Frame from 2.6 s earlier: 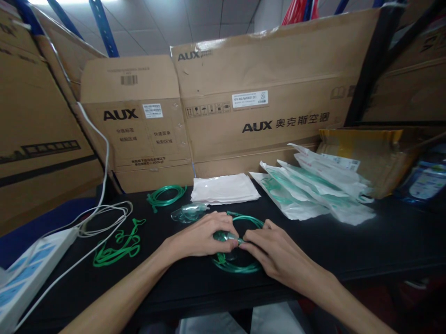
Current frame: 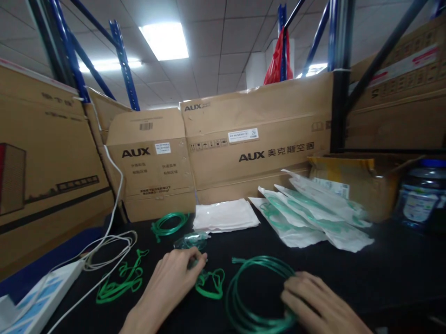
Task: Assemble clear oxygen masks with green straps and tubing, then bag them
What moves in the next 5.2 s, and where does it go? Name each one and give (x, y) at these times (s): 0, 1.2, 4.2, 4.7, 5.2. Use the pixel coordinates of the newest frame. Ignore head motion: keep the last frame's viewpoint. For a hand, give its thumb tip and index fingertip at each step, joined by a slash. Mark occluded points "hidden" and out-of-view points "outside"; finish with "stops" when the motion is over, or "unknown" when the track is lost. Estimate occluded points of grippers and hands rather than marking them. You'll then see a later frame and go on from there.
clear oxygen mask: (197, 263) (211, 258) stops
coiled green tubing: (261, 294) (242, 225) (173, 222) stops
green elastic strap: (210, 282) (216, 263) stops
left hand: (204, 254)/(202, 265) (232, 227)/(236, 226) (163, 220)/(162, 217) (163, 220)/(163, 218) (187, 216)/(187, 223)
right hand: (293, 313)/(275, 300) (232, 198)/(225, 203) unknown

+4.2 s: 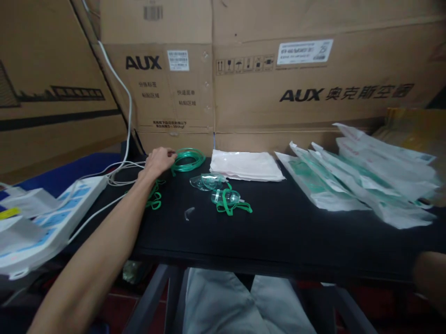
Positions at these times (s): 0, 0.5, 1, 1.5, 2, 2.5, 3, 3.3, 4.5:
clear oxygen mask: (226, 198) (226, 198) (226, 198) (232, 197) (233, 198) (233, 200) (235, 198) (233, 196) (242, 181)
green elastic strap: (231, 204) (231, 204) (231, 204) (232, 202) (236, 202) (233, 203) (234, 201) (236, 197) (241, 203)
left hand: (176, 155)/(175, 153) (177, 155)/(176, 153) (206, 152)/(204, 161) (231, 193)/(230, 199) (230, 195)/(229, 205) (233, 196)/(226, 206) (235, 195)/(233, 202) (231, 197)/(229, 209) (234, 208)/(232, 221)

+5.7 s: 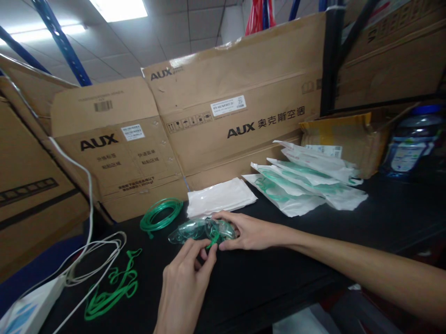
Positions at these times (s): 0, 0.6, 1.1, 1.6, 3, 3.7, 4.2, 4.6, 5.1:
clear oxygen mask: (222, 229) (221, 230) (223, 220) (224, 223) (229, 209) (228, 213) (224, 222) (227, 221) (222, 220)
green elastic strap: (213, 240) (213, 244) (217, 250) (210, 239) (222, 251) (153, 244) (138, 257) (125, 269) (125, 269)
metal nose clip: hidden hidden hidden hidden hidden (218, 211) (211, 220) stops
left hand: (214, 248)/(213, 247) (212, 251)/(212, 263) (211, 256)/(213, 271) (215, 249)/(211, 254) (224, 258)/(219, 245) (153, 243)/(150, 241) (173, 239)/(174, 227) (220, 222)/(220, 216) (216, 225)/(219, 215)
right hand: (219, 252)/(209, 228) (221, 245)/(210, 232) (221, 232)/(220, 223) (219, 239)/(219, 226) (231, 221)/(229, 210) (231, 224)/(227, 215) (231, 233)/(222, 221) (226, 244)/(218, 214) (221, 224)/(217, 218)

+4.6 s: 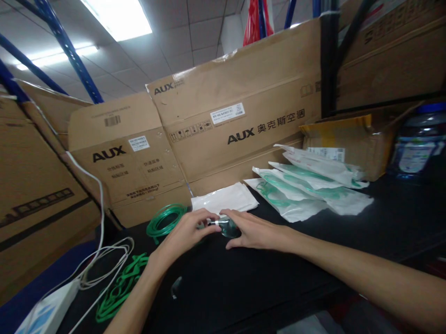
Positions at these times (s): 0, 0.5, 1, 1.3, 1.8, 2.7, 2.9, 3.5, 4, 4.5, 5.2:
clear oxygen mask: (227, 226) (222, 225) (223, 215) (226, 220) (227, 223) (226, 223) (227, 222) (232, 216) (229, 217) (229, 217) (232, 221)
metal nose clip: (215, 223) (214, 224) (217, 214) (219, 219) (219, 222) (221, 222) (222, 221) (225, 211) (222, 209) (221, 208) (223, 213)
left hand: (220, 227)/(220, 221) (217, 230)/(219, 220) (214, 216)/(215, 209) (218, 219)/(221, 218) (218, 221)/(221, 225) (220, 223)/(222, 224) (221, 222)/(222, 224) (224, 222)/(227, 218) (222, 218)/(224, 216) stops
right hand: (227, 249)/(218, 219) (221, 229)/(218, 224) (221, 220)/(215, 210) (225, 225)/(216, 211) (222, 227)/(210, 216) (222, 223)/(210, 212) (222, 223)/(210, 214) (226, 212)/(216, 206) (223, 213)/(216, 209) (224, 212)/(215, 209) (225, 214)/(219, 219)

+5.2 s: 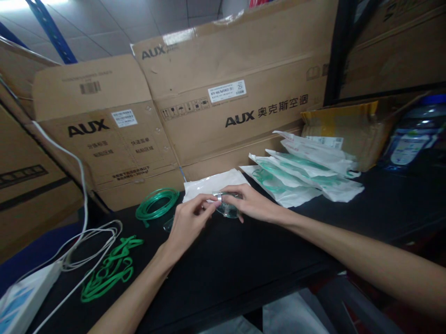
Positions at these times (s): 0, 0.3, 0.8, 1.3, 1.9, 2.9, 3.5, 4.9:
clear oxygen mask: (227, 206) (224, 210) (219, 211) (218, 202) (220, 209) (217, 212) (189, 212) (189, 220)
metal nose clip: (218, 198) (215, 203) (213, 205) (209, 202) (205, 203) (170, 268) (174, 264) (174, 264)
left hand: (218, 205)/(216, 202) (215, 208)/(222, 199) (217, 212)/(219, 200) (214, 209)/(216, 197) (212, 208)/(213, 200) (171, 259)/(174, 238) (183, 220)/(185, 211) (188, 221)/(189, 213)
right hand: (220, 198)/(213, 203) (215, 201)/(213, 204) (214, 196)/(217, 204) (214, 212)/(215, 200) (221, 218)/(216, 211) (217, 220)/(210, 208) (197, 213)/(193, 202) (195, 225)/(186, 211)

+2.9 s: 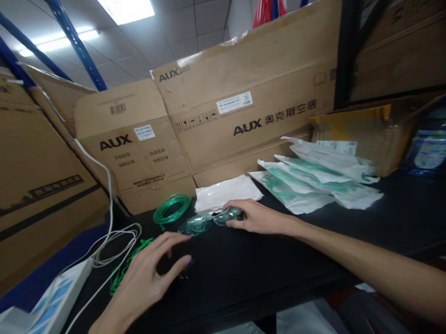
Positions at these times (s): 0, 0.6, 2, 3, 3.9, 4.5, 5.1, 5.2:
clear oxygen mask: (228, 217) (203, 216) (203, 224) stops
white and clear packaging bag: (329, 158) (329, 158) (329, 158) (318, 158) (213, 167) (200, 178) (194, 170) (194, 168)
left hand: (186, 259)/(189, 240) (196, 224)/(198, 216) (201, 225)/(202, 218) (195, 210)/(196, 211) (209, 173)/(220, 172) (196, 190)/(192, 185) (196, 187)/(192, 188) (196, 186)/(194, 186)
right hand: (228, 225)/(221, 213) (209, 218)/(205, 207) (207, 229)/(198, 215) (291, 150)/(294, 150) (233, 168)/(231, 170) (244, 165)/(242, 171) (229, 182)/(233, 180) (228, 184)/(232, 181)

